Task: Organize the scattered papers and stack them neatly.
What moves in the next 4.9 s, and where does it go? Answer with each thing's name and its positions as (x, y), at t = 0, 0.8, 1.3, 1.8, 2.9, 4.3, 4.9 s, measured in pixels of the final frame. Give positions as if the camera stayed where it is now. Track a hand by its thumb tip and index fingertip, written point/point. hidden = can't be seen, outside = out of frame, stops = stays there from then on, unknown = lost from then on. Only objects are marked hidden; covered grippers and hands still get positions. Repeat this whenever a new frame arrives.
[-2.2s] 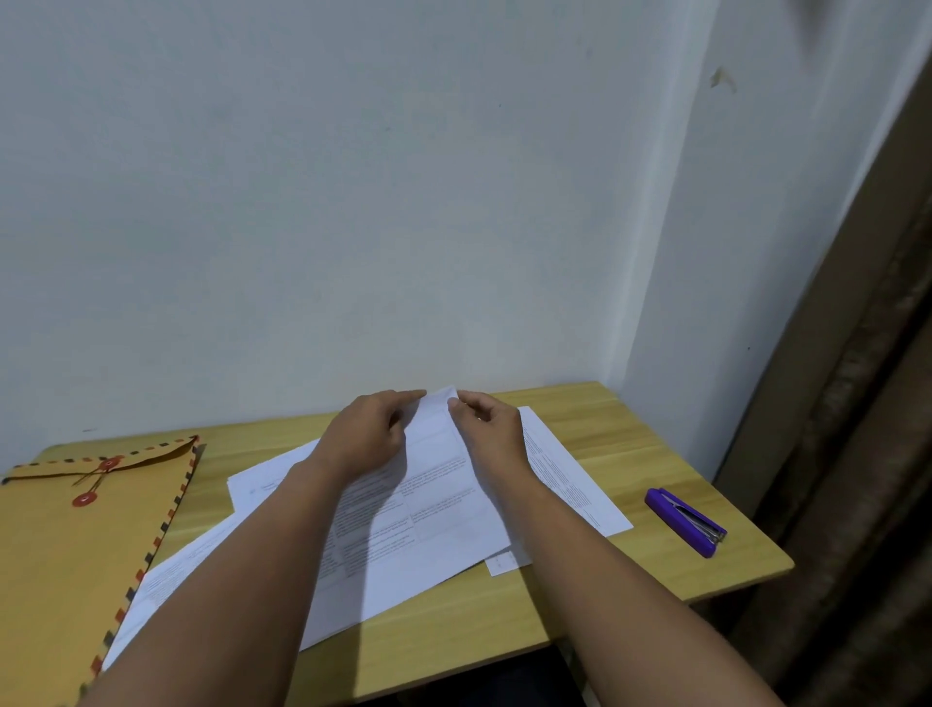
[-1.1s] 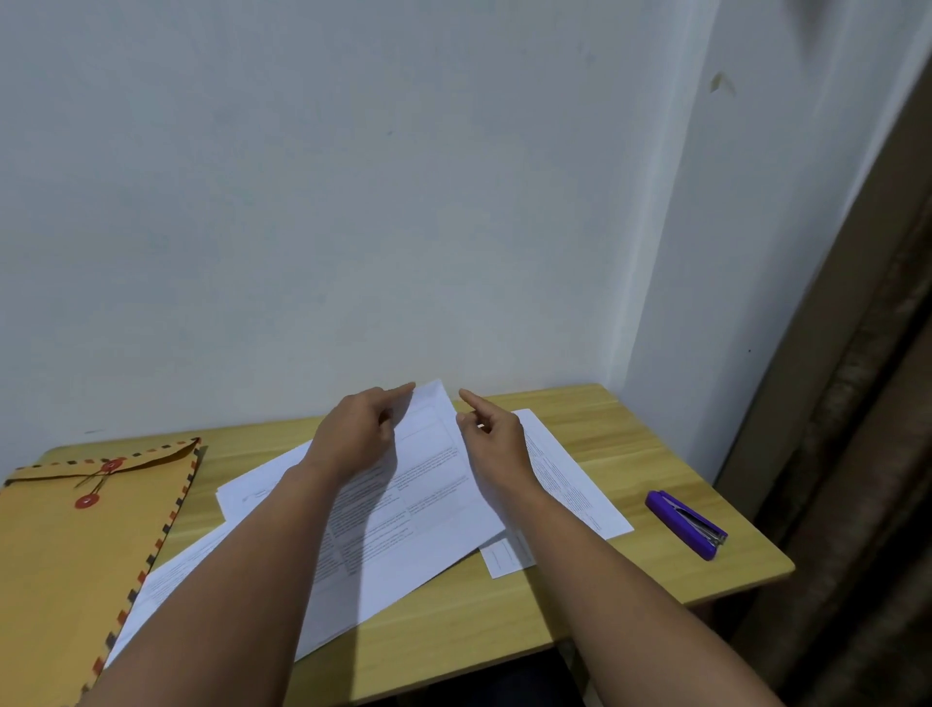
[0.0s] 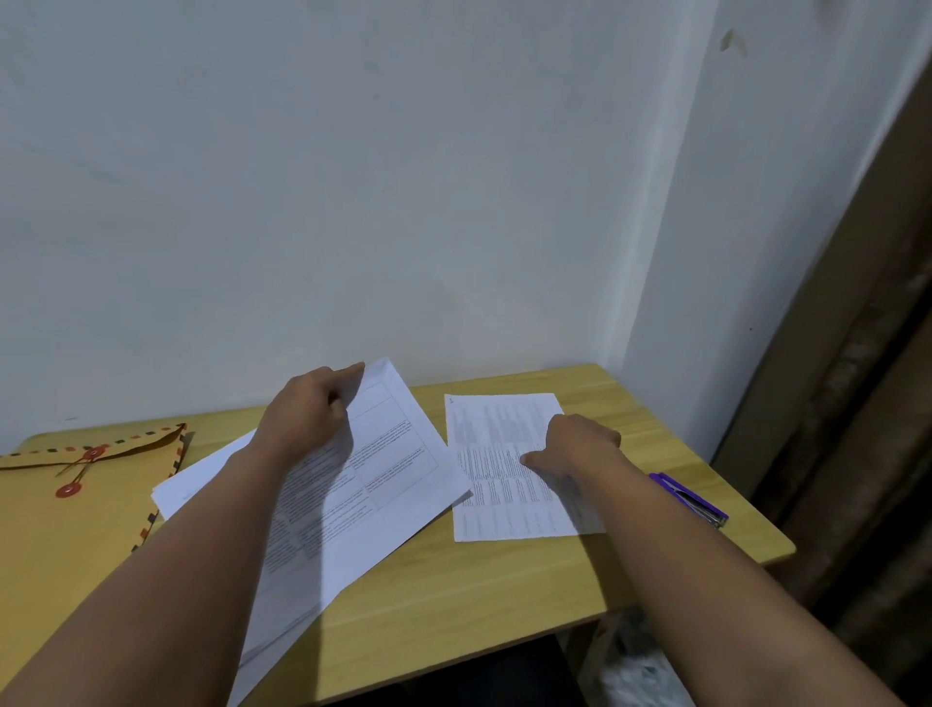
stack of printed papers: (323, 496) (357, 473) (363, 461) (416, 460) (430, 462) (427, 513) (418, 505)
printed sheet marked 5: (517, 466) (506, 475) (519, 446) (536, 408) hidden hidden hidden
left hand: (330, 397)/(338, 404) (359, 391)/(369, 390) (364, 378)/(393, 367) (409, 367)/(455, 331) (443, 360)/(451, 345) (420, 422)/(436, 422) (413, 400)/(427, 399)
right hand: (524, 459)/(558, 447) (494, 424)/(523, 403) (546, 390)/(548, 387) (529, 344)/(525, 363) (503, 355)/(484, 360) (498, 430)/(484, 404) (486, 419)/(484, 379)

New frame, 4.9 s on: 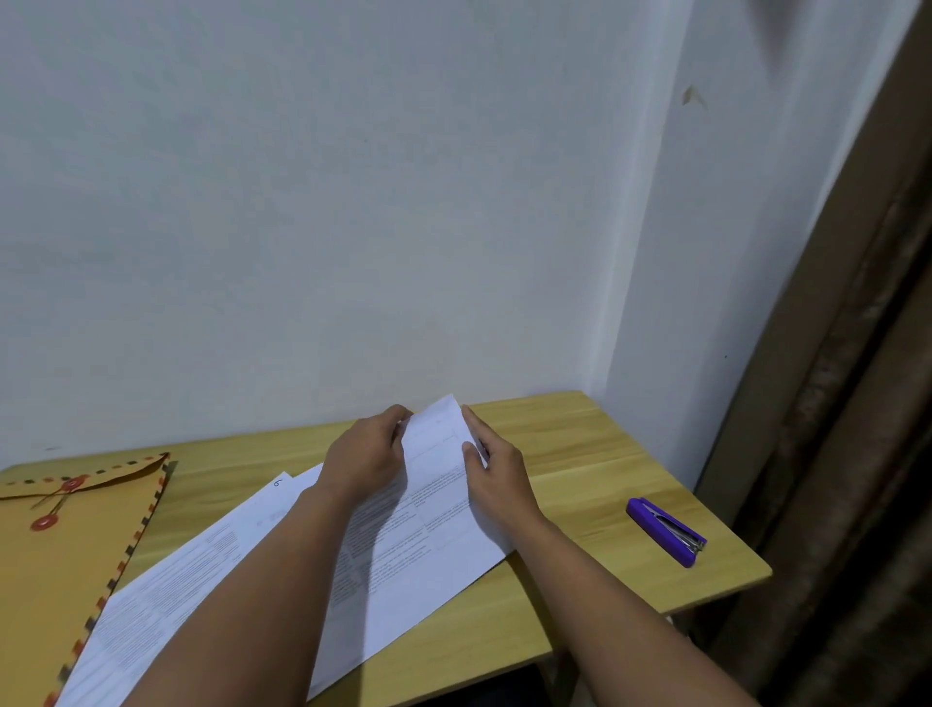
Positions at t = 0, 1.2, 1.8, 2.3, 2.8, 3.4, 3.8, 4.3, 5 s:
stack of printed papers: (402, 534) (267, 553) (94, 653) (130, 627) (344, 553) (384, 542) (382, 540) (373, 538) (355, 537)
printed sheet marked 6: (189, 595) (189, 595) (207, 648) (245, 617) (427, 455) hidden hidden hidden hidden
left hand: (397, 428)/(412, 426) (273, 411)/(298, 386) (91, 506)/(111, 509) (130, 479)/(153, 472) (351, 441)/(362, 445) (387, 447)/(408, 432) (387, 446)/(404, 431) (387, 442)/(383, 443) (370, 437)/(375, 437)
right hand: (470, 446)/(467, 407) (366, 422)/(353, 387) (274, 531)/(313, 498) (312, 516)/(333, 496) (453, 462)/(443, 452) (472, 471)/(454, 458) (455, 454)/(449, 456) (451, 445)/(447, 445) (444, 468)/(432, 433)

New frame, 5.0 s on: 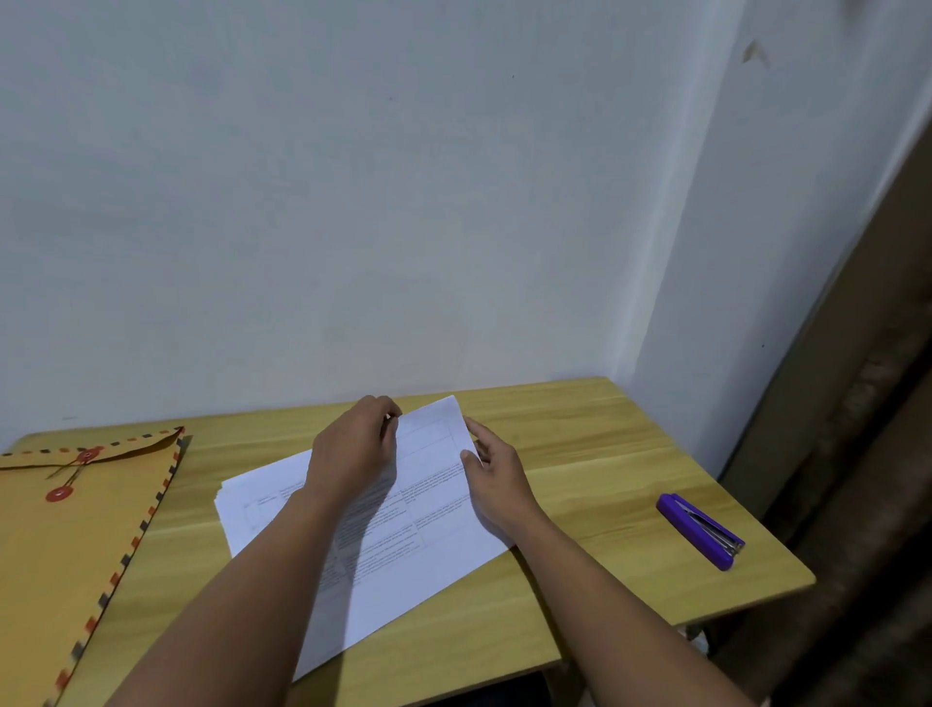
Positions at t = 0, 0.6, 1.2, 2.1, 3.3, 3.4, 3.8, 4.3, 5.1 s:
stack of printed papers: (373, 522) (365, 504) (362, 496) (354, 513) (355, 499) (357, 489) (363, 444) (373, 462) (370, 453)
left hand: (389, 419)/(394, 420) (372, 401)/(381, 388) (356, 427)/(376, 393) (352, 424)/(377, 419) (362, 428)/(392, 388) (365, 417)/(397, 378) (372, 375)/(405, 335) (387, 391)/(420, 357) (381, 380)/(415, 346)
right hand: (466, 454)/(454, 417) (477, 452)/(462, 407) (476, 461)/(459, 412) (469, 464)/(454, 419) (477, 455)/(476, 410) (476, 453)/(475, 408) (485, 424)/(473, 389) (480, 432)/(472, 419) (479, 424)/(470, 416)

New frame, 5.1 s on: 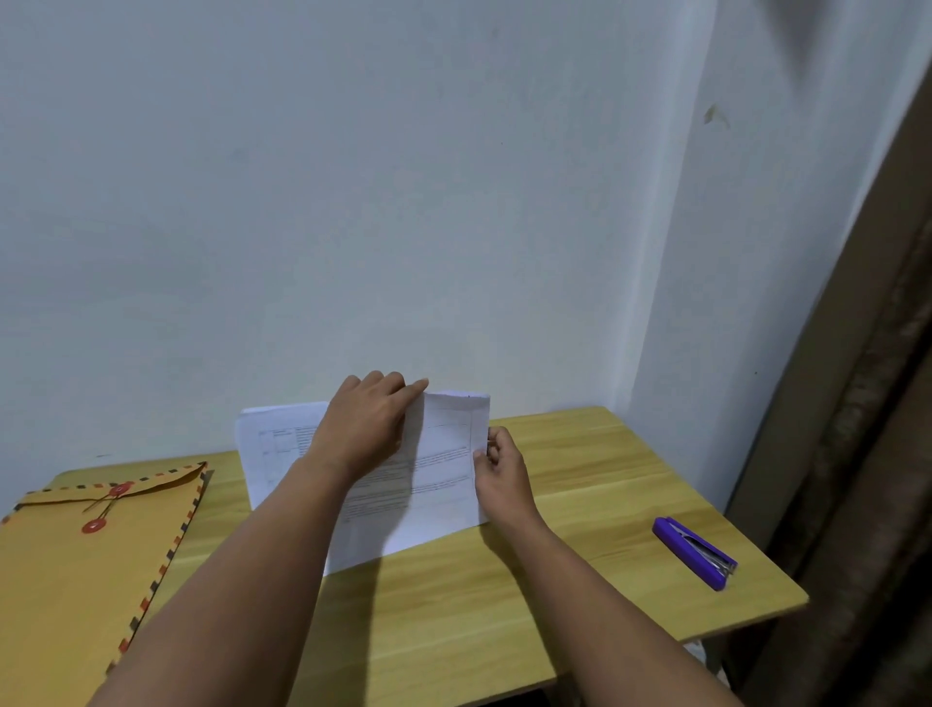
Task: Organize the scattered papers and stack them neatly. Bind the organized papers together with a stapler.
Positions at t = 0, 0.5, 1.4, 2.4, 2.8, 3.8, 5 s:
stack of printed papers: (379, 481) (384, 476) (380, 501) (383, 582) (385, 585) (395, 569) (394, 572)
purple stapler: (693, 552) (693, 552) (693, 552) (684, 551) (568, 480) (496, 482) (486, 481)
left hand: (388, 413)/(418, 381) (385, 422)/(412, 393) (394, 405)/(423, 373) (394, 504)/(414, 480) (389, 510)/(409, 486) (403, 491)/(414, 482) (405, 491)/(415, 484)
right hand: (479, 453)/(471, 445) (481, 460)/(473, 446) (484, 452)/(474, 420) (666, 542)/(678, 534) (566, 472)/(574, 470) (477, 505)/(483, 493) (467, 501)/(481, 495)

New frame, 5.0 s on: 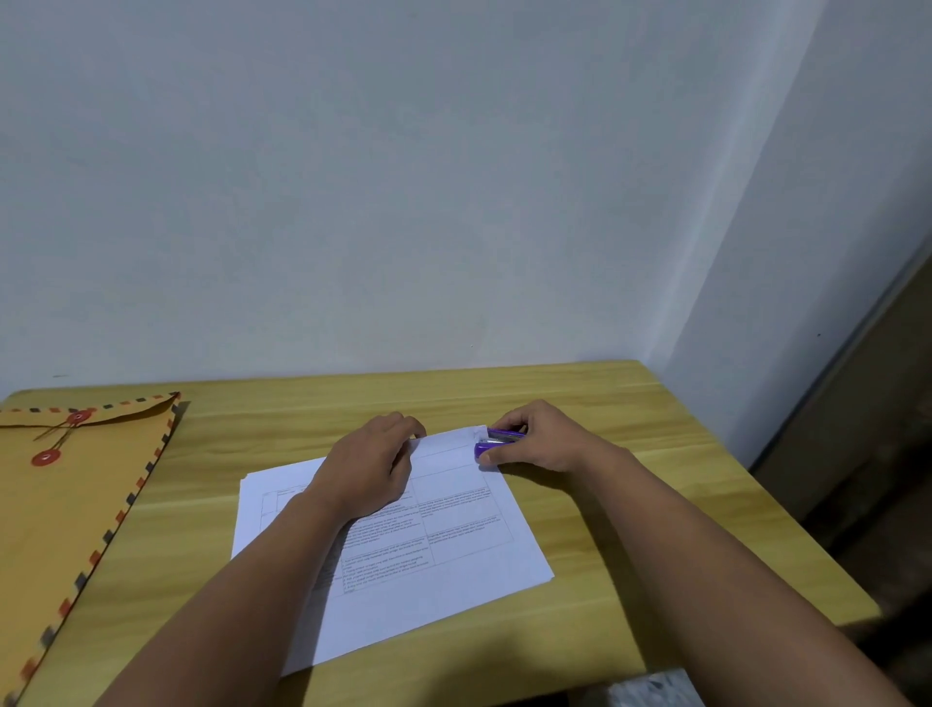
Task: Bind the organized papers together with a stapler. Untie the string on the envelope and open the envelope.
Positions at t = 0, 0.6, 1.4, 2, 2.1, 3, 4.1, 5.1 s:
stack of printed papers: (390, 542) (455, 528) stops
purple stapler: (505, 445) (636, 455) stops
yellow string-tie envelope: outside outside outside outside (7, 640) (31, 602) (45, 617) (30, 621)
left hand: (408, 445)/(420, 438) (397, 430)/(399, 410) (8, 542)/outside (60, 496)/(66, 470) (67, 472)/(80, 441) (87, 482)/(110, 445) stops
right hand: (480, 462)/(496, 455) (519, 417)/(538, 395) (93, 549)/(134, 491) (187, 476)/(180, 466) (155, 462)/(148, 450) (134, 466)/(143, 462) (166, 474)/(185, 459) (211, 444)/(223, 439)

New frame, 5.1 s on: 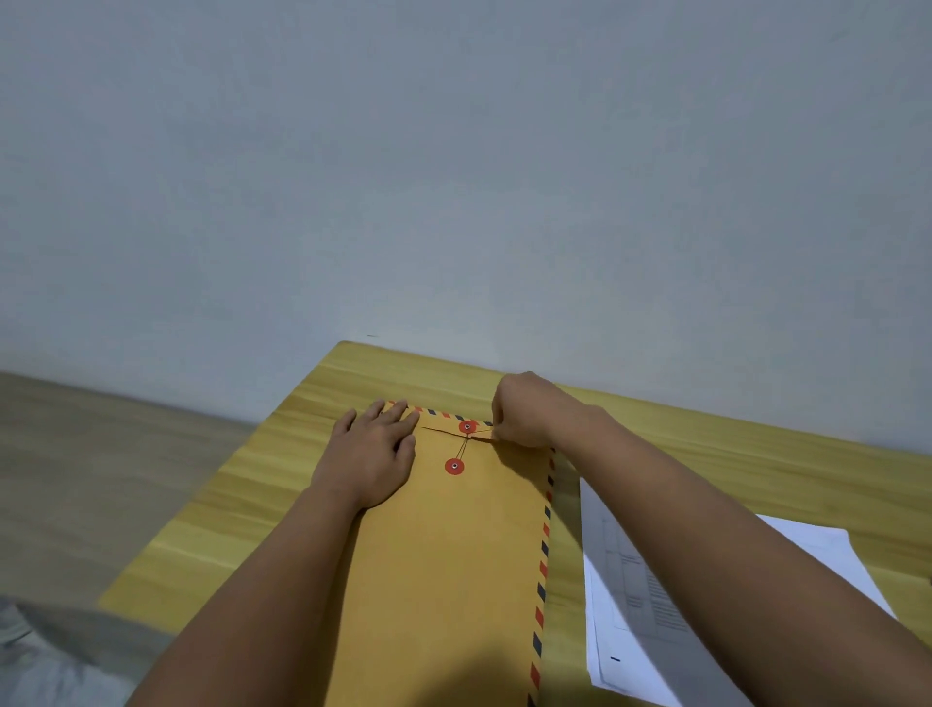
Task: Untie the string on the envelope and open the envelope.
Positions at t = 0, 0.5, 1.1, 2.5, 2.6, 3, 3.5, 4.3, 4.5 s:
left hand: (408, 434)/(416, 407) (409, 434)/(416, 408) (408, 435)/(416, 408) (408, 435)/(416, 409) (409, 436)/(417, 408) (408, 436)/(417, 410) (407, 436)/(416, 409) (413, 442)/(412, 427) (412, 438)/(421, 402)
right hand: (497, 430)/(503, 428) (477, 392)/(475, 402) (472, 452)/(488, 452) (467, 392)/(474, 418) (462, 380)/(466, 416) (443, 396)/(458, 426) (476, 437)/(481, 445) (532, 387)/(532, 384) (504, 408)/(514, 379)

